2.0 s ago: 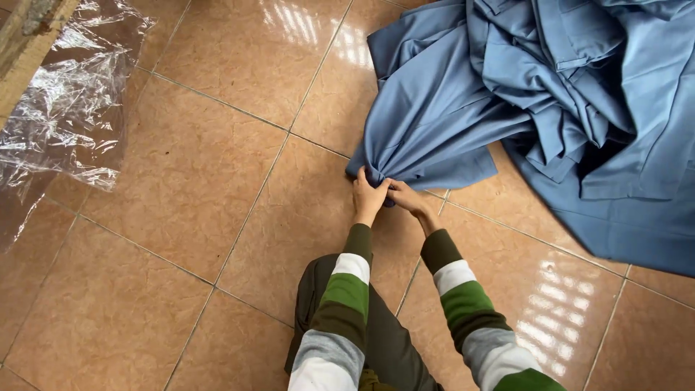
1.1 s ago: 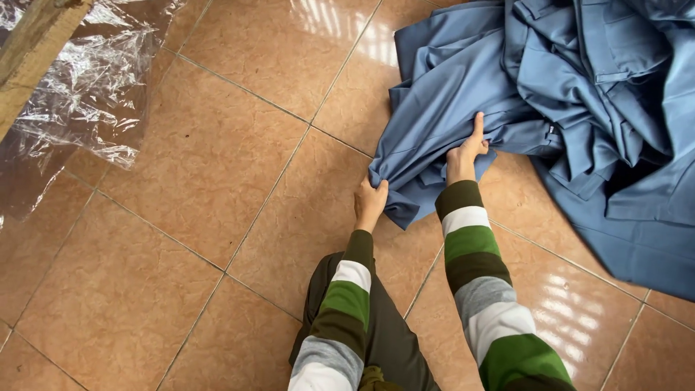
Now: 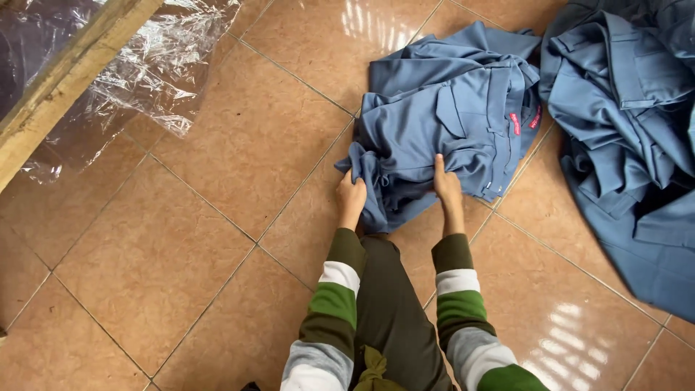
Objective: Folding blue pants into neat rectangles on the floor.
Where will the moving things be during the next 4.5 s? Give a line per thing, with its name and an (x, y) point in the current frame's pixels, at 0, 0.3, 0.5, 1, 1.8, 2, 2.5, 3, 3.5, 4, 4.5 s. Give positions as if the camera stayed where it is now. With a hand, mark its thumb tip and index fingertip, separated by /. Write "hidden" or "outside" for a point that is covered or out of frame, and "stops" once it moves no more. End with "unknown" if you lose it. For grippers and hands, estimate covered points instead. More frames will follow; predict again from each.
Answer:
blue pants: (429, 147) (447, 142) (431, 137) (334, 161) (298, 186) (249, 207) (200, 260) (190, 270) (126, 318) (141, 308) (144, 320)
blue pants: (445, 56) (445, 72) stops
left hand: (359, 179)/(355, 168) (391, 181)/(364, 151) (414, 192)/(366, 135) (314, 173)/(284, 164) (266, 214)/(236, 203) (212, 247)/(183, 247) (159, 316)/(132, 329) (141, 358)/(104, 386) (154, 320)/(109, 333) outside outside
right hand: (434, 153)/(439, 180) (466, 132)/(464, 143) (422, 137)/(433, 116) (428, 144)/(386, 156) (321, 144)/(319, 155) (294, 161)/(299, 167) (195, 220)/(211, 213) (166, 229)/(184, 201) (72, 304)/(66, 271) (153, 249)/(124, 246) (180, 239)/(165, 230)

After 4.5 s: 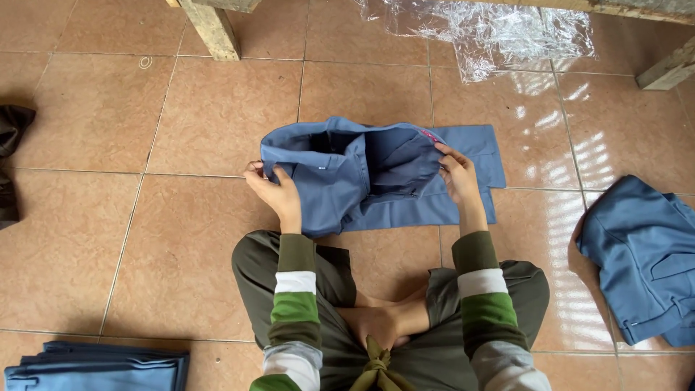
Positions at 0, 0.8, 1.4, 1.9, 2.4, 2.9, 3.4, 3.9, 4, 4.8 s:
blue pants: (369, 177) (378, 181) (378, 179) (382, 181) (391, 179) (389, 180) (394, 176) (397, 177) stops
left hand: (277, 165)/(261, 163) (335, 178)/(316, 174) (330, 187)/(320, 180) (323, 176)/(317, 169) (378, 188)/(364, 177) (361, 169)/(341, 167) (372, 167)/(371, 162) (339, 158)/(354, 173) (363, 156)/(369, 172) (390, 174)/(378, 164)
right hand: (440, 163)/(437, 148) (404, 180)/(405, 157) (396, 188)/(418, 178) (416, 169)/(437, 171) (376, 186)/(386, 163) (370, 194)/(382, 171) (393, 180)/(386, 170) (443, 159)/(435, 154) (426, 156)/(434, 152) (392, 179)/(406, 154)

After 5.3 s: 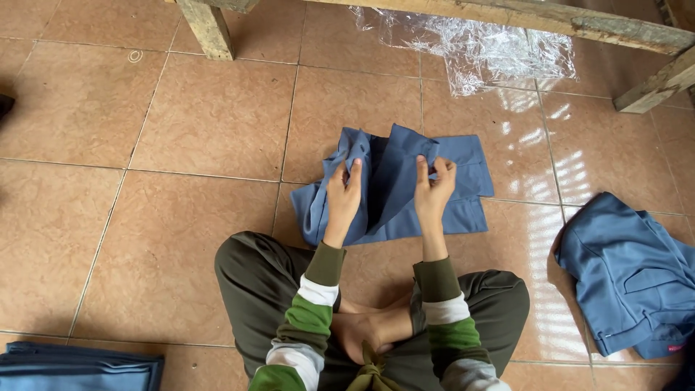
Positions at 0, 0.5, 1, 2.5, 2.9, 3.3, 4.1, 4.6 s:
blue pants: (386, 187) (385, 183) (378, 156) (379, 102) (374, 184) (374, 178) (349, 179) (313, 174)
left hand: (359, 159)/(351, 156) (372, 149)/(364, 154) (356, 80)/(356, 109) (257, 92)/(256, 86) (300, 178)/(269, 169) (334, 199)/(317, 181) (360, 207)/(338, 187) (327, 205)/(298, 176)
right hand: (423, 158)/(425, 171) (363, 190)/(386, 152) (345, 196)/(376, 179) (459, 164)/(470, 155) (391, 229)/(390, 221) (387, 230)/(384, 221) (397, 226)/(398, 214) (441, 231)/(443, 203)

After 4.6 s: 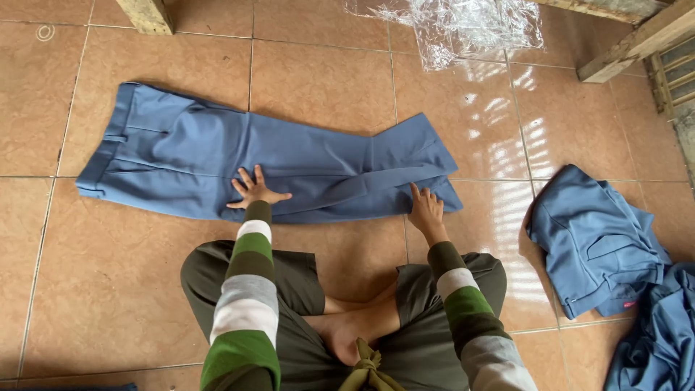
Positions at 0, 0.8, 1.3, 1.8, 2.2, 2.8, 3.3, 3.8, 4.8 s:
blue pants: (271, 165) (244, 164) (282, 159) (284, 163) (282, 162) (283, 166) (279, 165) (279, 163) (273, 170)
left hand: (292, 196)/(255, 166) (304, 189)/(279, 174) (313, 202)/(283, 177) (301, 205)/(280, 181) (287, 193)/(285, 189) (279, 199)/(281, 197) (294, 188)/(280, 172) (299, 190)/(266, 164) (297, 181)/(272, 150)
right hand: (412, 214)/(413, 185) (385, 203)/(400, 188) (428, 189)/(447, 176) (414, 179)/(414, 170) (423, 181)/(430, 169) (453, 183)/(457, 181) (447, 197)/(457, 190) (373, 195)/(382, 176) (383, 180)/(398, 161)

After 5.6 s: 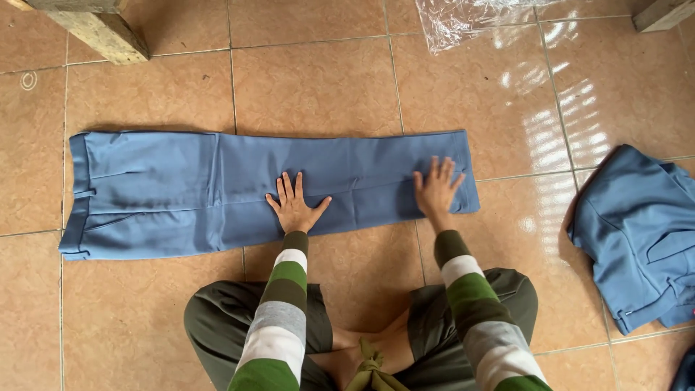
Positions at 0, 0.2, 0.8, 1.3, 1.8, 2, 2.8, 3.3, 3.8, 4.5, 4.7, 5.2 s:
blue pants: (271, 190) (274, 188) (275, 187) (272, 187) (251, 188) (251, 188) (315, 187) (294, 189) (282, 190) stops
left hand: (329, 198)/(299, 172) (323, 198)/(299, 174) (315, 195)/(300, 175) (315, 196)/(299, 174) (315, 195)/(300, 174) (315, 195)/(300, 174) (304, 215)/(286, 196) (303, 217)/(283, 196) (303, 218)/(285, 198) (304, 218)/(304, 198) stops
right hand: (415, 172)/(435, 156) (335, 197)/(338, 172) (447, 168)/(468, 157) (447, 163)/(461, 161) (391, 184)/(402, 167) (391, 186)/(401, 167) (458, 183)/(465, 168) (373, 176)/(381, 167) (304, 197)/(314, 179) (352, 201)/(357, 178) (390, 192)/(405, 170) (302, 205)/(301, 181)

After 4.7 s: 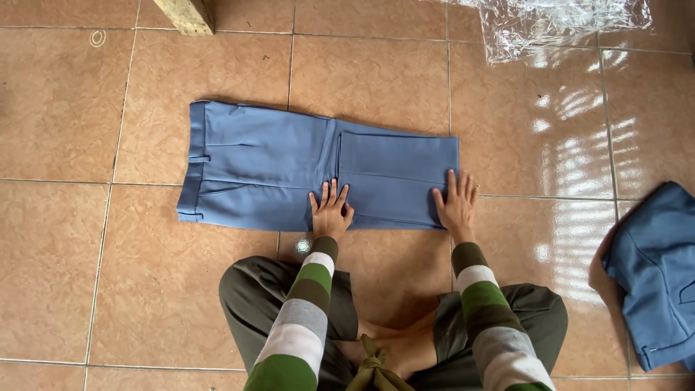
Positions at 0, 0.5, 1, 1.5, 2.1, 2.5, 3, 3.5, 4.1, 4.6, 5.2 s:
blue pants: (323, 172) (325, 171) (323, 171) (323, 169) (320, 169) (369, 176) (362, 176) (386, 176) (399, 176) (372, 165) (362, 162)
left hand: (346, 203)/(348, 183) (346, 203)/(347, 183) (345, 202)/(346, 183) (345, 200)/(344, 179) (343, 201)/(340, 177) (390, 213)/(391, 188) (405, 216)/(408, 190) (334, 186)/(321, 166) (333, 186)/(320, 172) (304, 167)/(326, 166) (300, 170)/(295, 165)
right hand: (433, 188)/(450, 170) (346, 189)/(348, 166) (431, 162)/(440, 145) (440, 185)/(457, 185) (420, 188)/(439, 186) (470, 188)/(494, 184) (418, 200)/(431, 181) (443, 197)/(457, 178) (454, 183)/(466, 169) (345, 156)/(355, 144) (360, 169)/(366, 150)

